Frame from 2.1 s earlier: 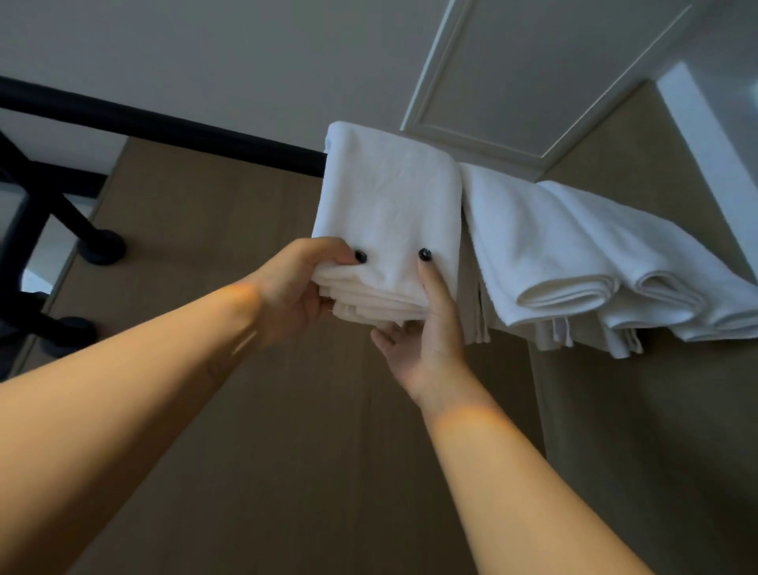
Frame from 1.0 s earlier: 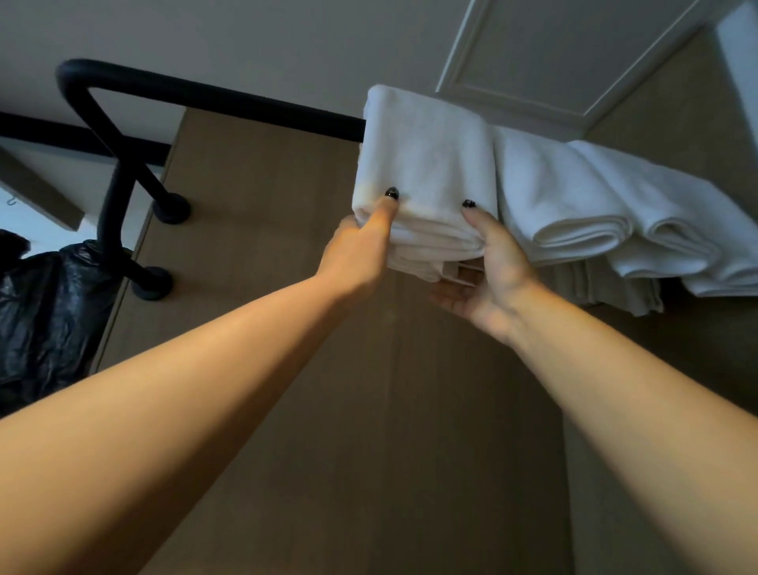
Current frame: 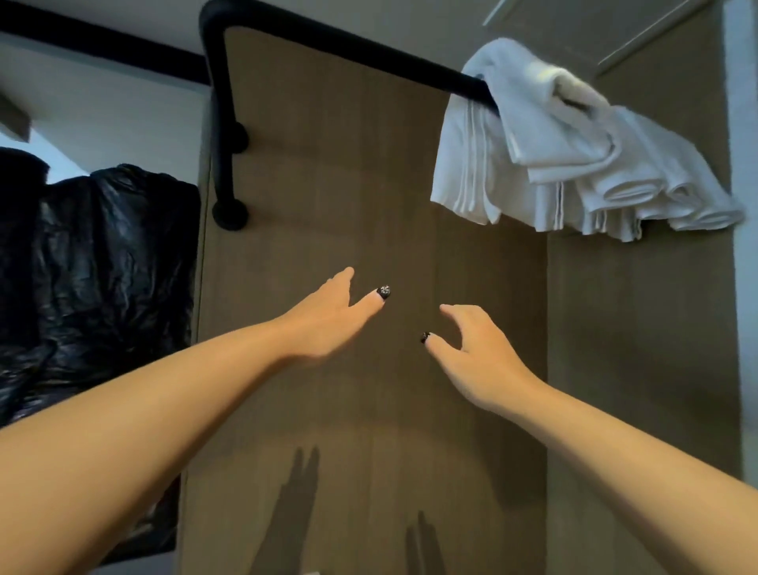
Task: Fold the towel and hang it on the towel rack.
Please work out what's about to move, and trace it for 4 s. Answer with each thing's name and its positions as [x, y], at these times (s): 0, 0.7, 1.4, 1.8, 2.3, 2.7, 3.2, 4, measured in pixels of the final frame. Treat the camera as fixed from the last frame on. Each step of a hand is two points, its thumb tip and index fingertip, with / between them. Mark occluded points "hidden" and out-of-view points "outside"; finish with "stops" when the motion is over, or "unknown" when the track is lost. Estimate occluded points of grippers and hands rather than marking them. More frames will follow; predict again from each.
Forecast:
left hand: [381, 290]/[347, 262] [211, 551]/[209, 487] outside outside outside outside outside outside
right hand: [425, 330]/[438, 299] [319, 550]/[315, 485] outside outside outside outside outside outside

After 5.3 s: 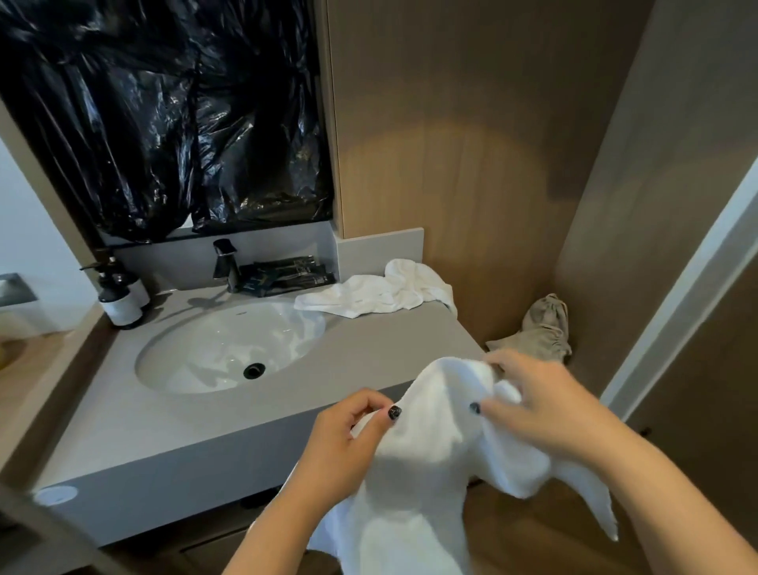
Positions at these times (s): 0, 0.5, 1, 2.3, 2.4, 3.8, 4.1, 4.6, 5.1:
white hand towel: [426, 468] [493, 438] [488, 413] [483, 458] [493, 461] [428, 421] [470, 401] [500, 392] [495, 396]
left hand: [390, 410]/[397, 420] [461, 398]/[467, 393] [408, 413]/[411, 428] [469, 376]/[476, 353] [494, 373]/[487, 357] [357, 276]/[376, 262] [345, 311]/[354, 300] [369, 332]/[370, 314] [365, 330]/[377, 309]
right hand: [475, 399]/[474, 365] [500, 361]/[506, 377] [585, 344]/[574, 328] [491, 393]/[490, 402] [491, 381]/[490, 389] [519, 446]/[555, 458] [564, 345]/[577, 342] [597, 298]/[614, 302] [594, 323]/[609, 321]

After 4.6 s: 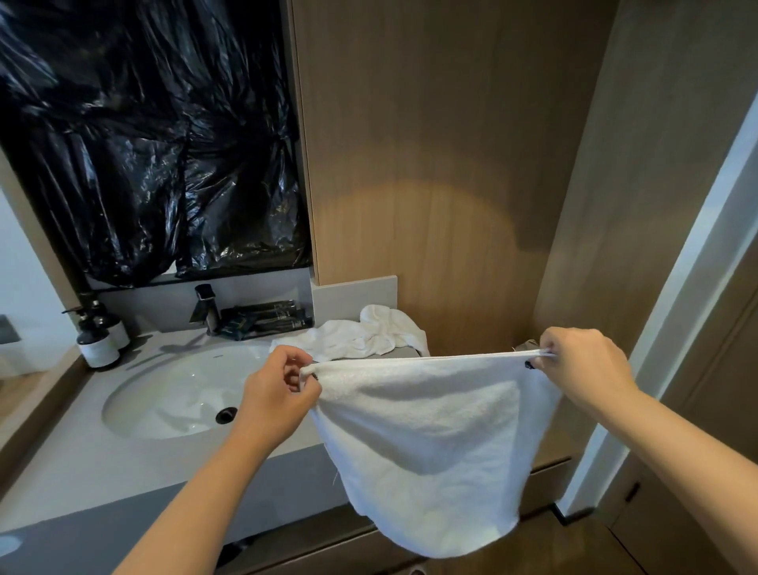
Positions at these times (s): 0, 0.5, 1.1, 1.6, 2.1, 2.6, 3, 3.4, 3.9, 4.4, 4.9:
white hand towel: [432, 445] [426, 449] [418, 455] [360, 374] [337, 343] [354, 358] [421, 388] [502, 437] [497, 445] [425, 447] [379, 428]
left hand: [312, 382]/[310, 364] [307, 380]/[318, 360] [280, 396]/[288, 370] [298, 320]/[291, 316] [309, 307]/[303, 303] [336, 326]/[326, 322] [400, 362]/[395, 360] [442, 420]/[430, 451] [412, 454]/[394, 478] [325, 400]/[323, 405] [291, 381]/[292, 379]
right hand: [532, 351]/[546, 356] [530, 376]/[541, 374] [483, 363]/[500, 366] [408, 316]/[404, 310] [314, 302]/[315, 294] [349, 287]/[339, 279] [413, 308]/[398, 301] [488, 303]/[470, 281] [556, 321]/[539, 309] [522, 351]/[515, 345] [469, 359]/[467, 354]

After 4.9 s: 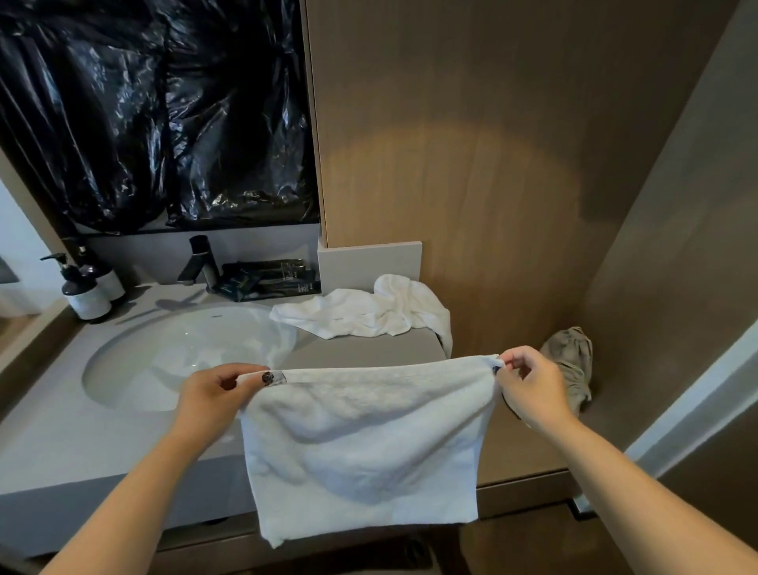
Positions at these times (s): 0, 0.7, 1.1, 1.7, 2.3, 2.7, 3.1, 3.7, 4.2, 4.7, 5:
white hand towel: [370, 448] [355, 382] [354, 367] [358, 372] [359, 375] [359, 377] [355, 381] [343, 384] [325, 408] [324, 419] [319, 410]
left hand: [266, 377]/[268, 374] [273, 308]/[276, 306] [331, 341]/[325, 317] [324, 374]/[320, 356] [268, 467]/[254, 445] [274, 476]/[268, 481] [247, 472]/[238, 487] [254, 460]/[260, 470] [223, 492]/[231, 496] [205, 488]/[213, 493] [196, 463]/[204, 442]
right hand: [499, 368]/[497, 364] [429, 308]/[425, 301] [353, 347]/[350, 326] [353, 365]/[358, 344] [306, 404]/[299, 377] [291, 426]/[285, 398] [288, 428]/[284, 398] [282, 465]/[267, 478] [331, 479]/[344, 476] [429, 485]/[434, 485] [461, 491]/[457, 459]

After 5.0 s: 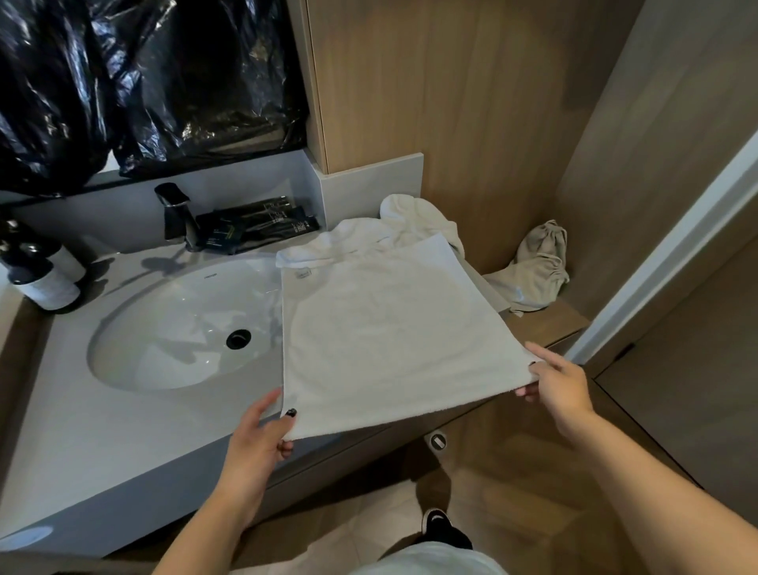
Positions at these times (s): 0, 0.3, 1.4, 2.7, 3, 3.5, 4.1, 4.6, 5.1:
white hand towel: [391, 334] [388, 329] [374, 301] [380, 295] [382, 299] [383, 301] [384, 322] stops
left hand: [289, 413]/[286, 393] [290, 414]/[293, 380] [279, 258]/[277, 275] [351, 269]/[331, 249] [354, 278]/[335, 257] [355, 301]/[332, 276] [353, 358]/[331, 333] [335, 366]/[310, 336] [345, 315]/[307, 300]
right hand: [536, 368]/[524, 345] [536, 349]/[522, 337] [452, 247]/[456, 258] [374, 285]/[365, 270] [376, 283]/[374, 260] [377, 300]/[372, 280] [384, 332]/[382, 301] [438, 312]/[442, 285] [401, 288]/[400, 262]

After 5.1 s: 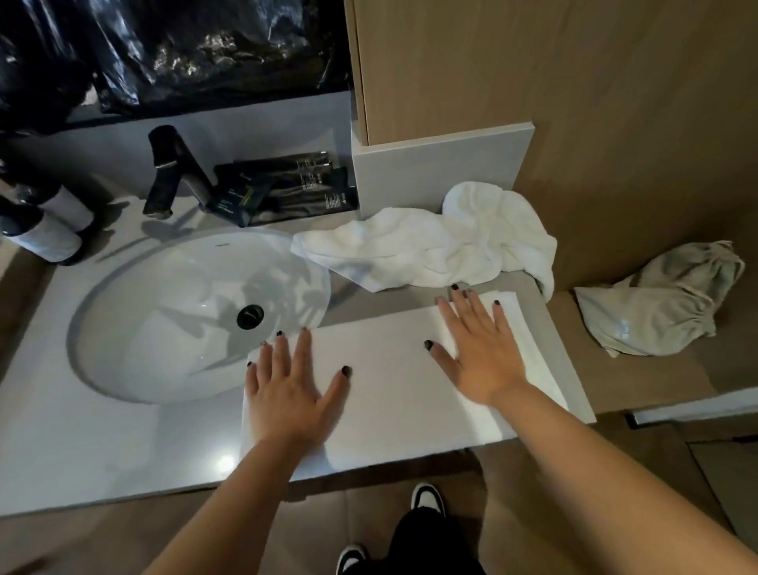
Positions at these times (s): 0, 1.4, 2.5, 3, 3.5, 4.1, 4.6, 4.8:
white hand towel: [400, 385] [407, 390] [411, 362] [413, 362] [413, 362] [413, 362] [449, 371] [450, 386]
left hand: [340, 369]/[302, 328] [286, 476]/[297, 407] [296, 360]/[280, 345] [378, 366]/[362, 330] [337, 373]/[301, 350] [404, 349]/[394, 306] [448, 359]/[429, 328] [448, 366]/[424, 345]
right hand: [434, 341]/[445, 296] [533, 410]/[513, 380] [526, 329]/[540, 311] [408, 384]/[396, 350] [483, 348]/[499, 300] [503, 332]/[522, 286] [492, 399]/[497, 374] [497, 404]/[497, 407]

